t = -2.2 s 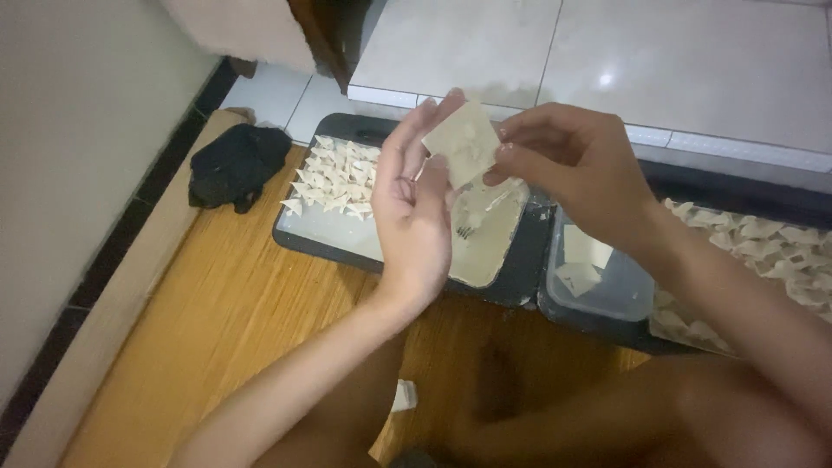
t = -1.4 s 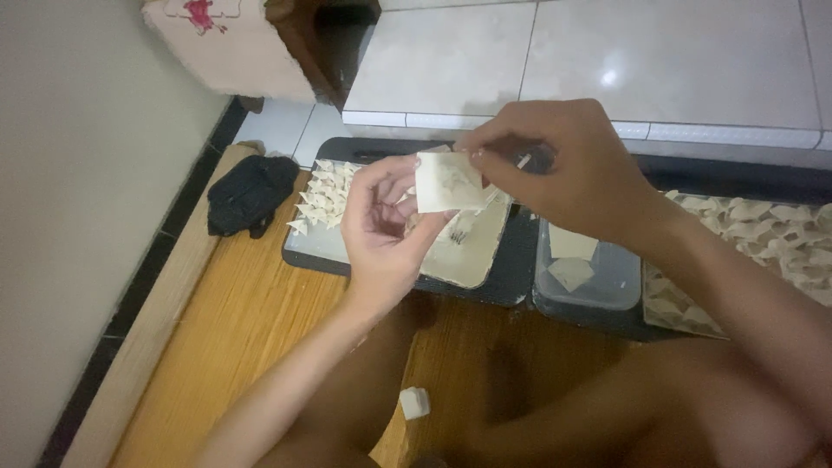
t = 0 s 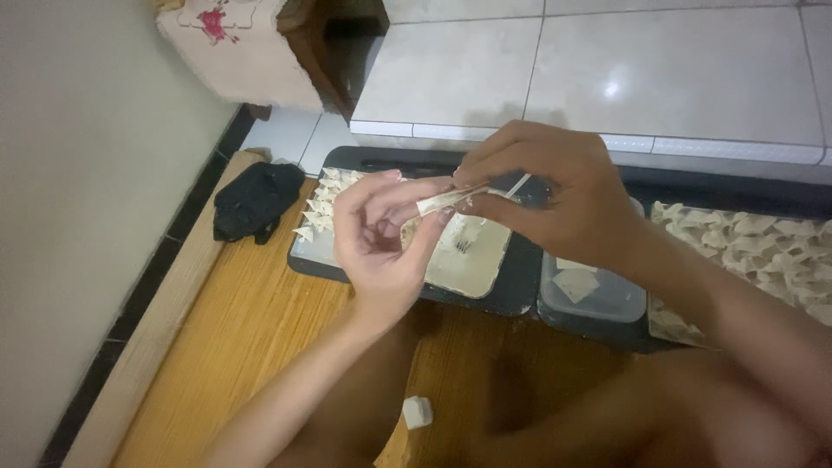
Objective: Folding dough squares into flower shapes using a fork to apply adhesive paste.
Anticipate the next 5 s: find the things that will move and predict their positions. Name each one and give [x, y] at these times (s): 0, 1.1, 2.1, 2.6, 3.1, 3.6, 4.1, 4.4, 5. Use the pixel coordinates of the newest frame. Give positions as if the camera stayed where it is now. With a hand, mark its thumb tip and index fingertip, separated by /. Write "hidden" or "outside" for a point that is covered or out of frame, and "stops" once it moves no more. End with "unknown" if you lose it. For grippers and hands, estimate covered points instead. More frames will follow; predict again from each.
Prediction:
pale dough wrapper: [452, 199] [436, 162] [438, 162] [457, 175] [445, 166] [455, 178] [455, 183] [454, 184] [444, 179]
left hand: [444, 211]/[398, 179] [435, 186]/[416, 171] [423, 183]/[409, 153] [435, 190]/[431, 166] [422, 186]/[415, 158] [433, 194]/[423, 161] [429, 198]/[422, 155] [455, 222]/[426, 169] [447, 200]/[410, 160]
right hand: [459, 205]/[456, 182] [450, 187]/[451, 175] [465, 169]/[465, 161] [472, 154]/[465, 166] [468, 200]/[469, 109] [457, 215]/[446, 143] [455, 213]/[449, 154] [456, 199]/[451, 159] [457, 186]/[452, 142]

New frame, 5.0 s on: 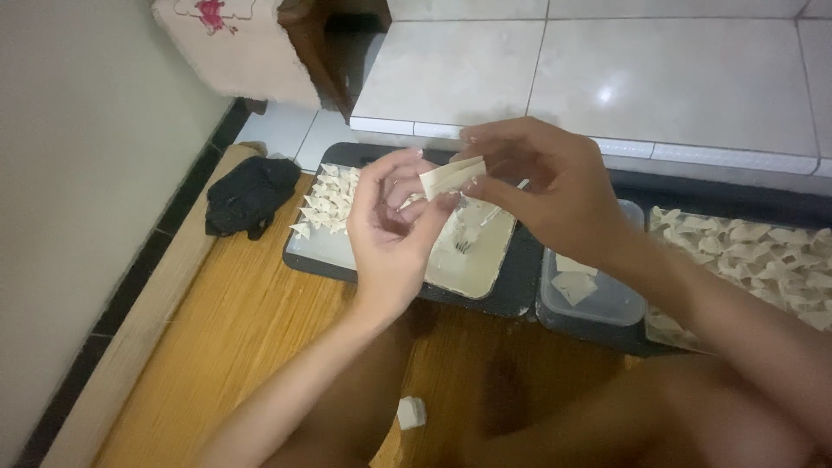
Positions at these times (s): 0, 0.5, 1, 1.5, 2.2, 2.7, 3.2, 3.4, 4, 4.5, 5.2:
pale dough wrapper: [452, 177] [455, 177] [444, 176] [440, 175] [451, 203] [454, 200] [456, 208] [461, 202] [469, 204] [455, 194] [461, 184]
left hand: [454, 198]/[419, 157] [456, 194]/[421, 152] [449, 188]/[412, 148] [442, 185]/[403, 152] [433, 208]/[387, 179] [434, 207]/[396, 184] [449, 214]/[424, 185] [451, 208]/[444, 190] [463, 210]/[460, 196] [444, 196]/[433, 165] [444, 206]/[439, 190]
right hand: [465, 184]/[462, 140] [466, 181]/[464, 138] [466, 181]/[467, 141] [466, 178]/[470, 165] [469, 204]/[463, 193] [469, 204]/[460, 192] [465, 218]/[472, 203] [465, 215]/[475, 200] [473, 216]/[482, 200] [459, 214]/[461, 166] [473, 181]/[474, 171]

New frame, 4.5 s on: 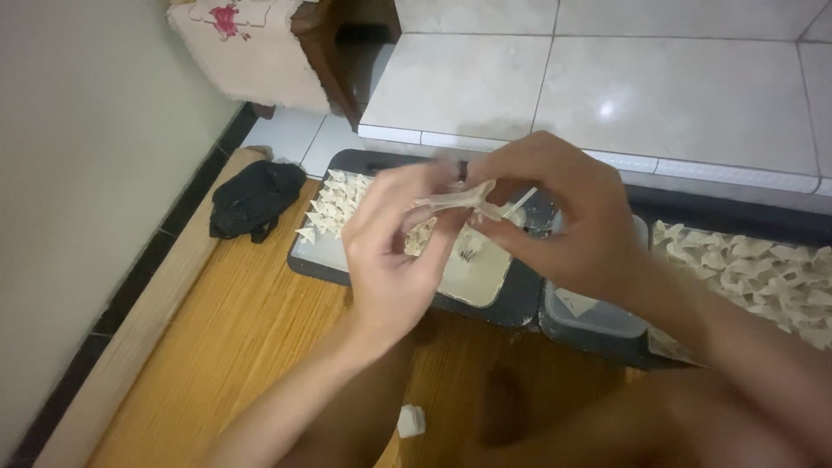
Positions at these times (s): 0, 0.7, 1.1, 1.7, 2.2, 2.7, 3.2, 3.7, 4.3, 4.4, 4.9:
pale dough wrapper: [468, 200] [474, 191] [481, 194] [467, 198] [467, 196] [465, 184] [469, 185] [461, 210] [470, 224] [471, 226] [476, 232]
left hand: [457, 202]/[448, 172] [456, 211]/[452, 196] [443, 206]/[450, 198] [429, 202]/[442, 207] [430, 203]/[446, 208] [439, 205]/[453, 181] [449, 221]/[462, 184] [449, 217]/[443, 184] [460, 229]/[461, 219] [461, 232]/[462, 223] [462, 234]/[462, 228]
right hand: [471, 220]/[475, 173] [485, 188]/[487, 178] [480, 197]/[489, 173] [478, 200]/[489, 193] [481, 200]/[486, 193] [482, 189]/[489, 181] [490, 186]/[490, 180] [475, 202]/[467, 192] [478, 219]/[479, 199] [479, 222]/[485, 202] [482, 227]/[495, 201]

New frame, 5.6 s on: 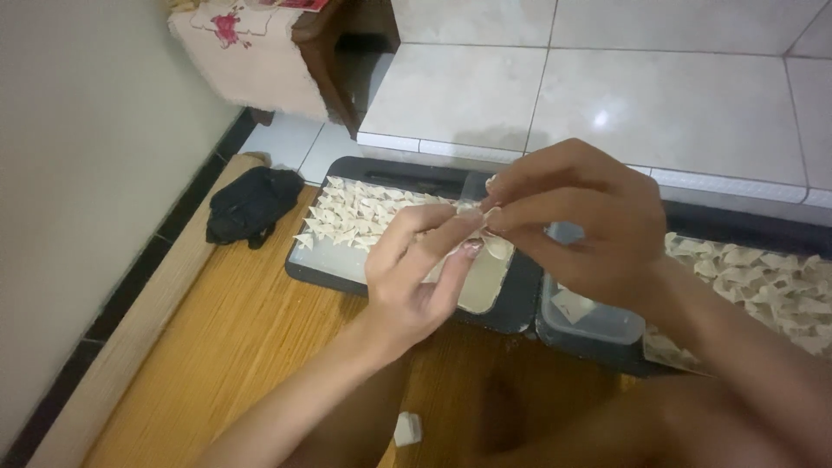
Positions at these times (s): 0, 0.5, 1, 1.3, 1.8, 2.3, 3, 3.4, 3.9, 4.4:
pale dough wrapper: [481, 230] [477, 234] [480, 240] [461, 219] [473, 228] [473, 236] [464, 206] [473, 223] [472, 233] [473, 233]
left hand: [470, 237]/[470, 219] [468, 237]/[455, 230] [472, 246]/[453, 239] [444, 229]/[422, 217] [454, 236]/[431, 208] [447, 244]/[444, 229] [446, 229]/[416, 207] [443, 245]/[441, 205] [450, 233]/[440, 211] [445, 237]/[449, 223]
right hand: [489, 213]/[491, 221] [492, 231]/[503, 210] [491, 232]/[527, 174] [485, 240]/[485, 195] [479, 231]/[477, 212] [480, 239]/[481, 221] [470, 231]/[476, 207] [481, 223]/[482, 217] [482, 226]/[484, 225] [483, 235]/[488, 229]

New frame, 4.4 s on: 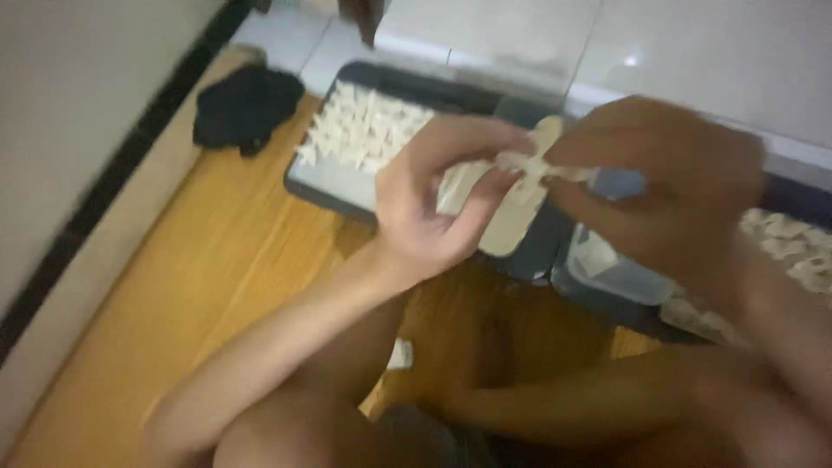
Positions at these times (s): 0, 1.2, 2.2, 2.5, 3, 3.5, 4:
pale dough wrapper: [536, 165] [344, 163] [337, 163] [326, 161] [330, 159] hidden hidden
left hand: [505, 165]/[511, 147] [119, 141]/[7, 135] [162, 229]/[82, 223] [105, 174]/outside [105, 153]/outside [319, 134]/[281, 77] [575, 210]/[588, 175]
right hand: [541, 170]/[551, 163] [347, 164]/[345, 161] [334, 161]/[342, 154] [322, 161]/[330, 158] [331, 155]/[335, 157] [423, 126]/[425, 112] [593, 252]/[590, 211]

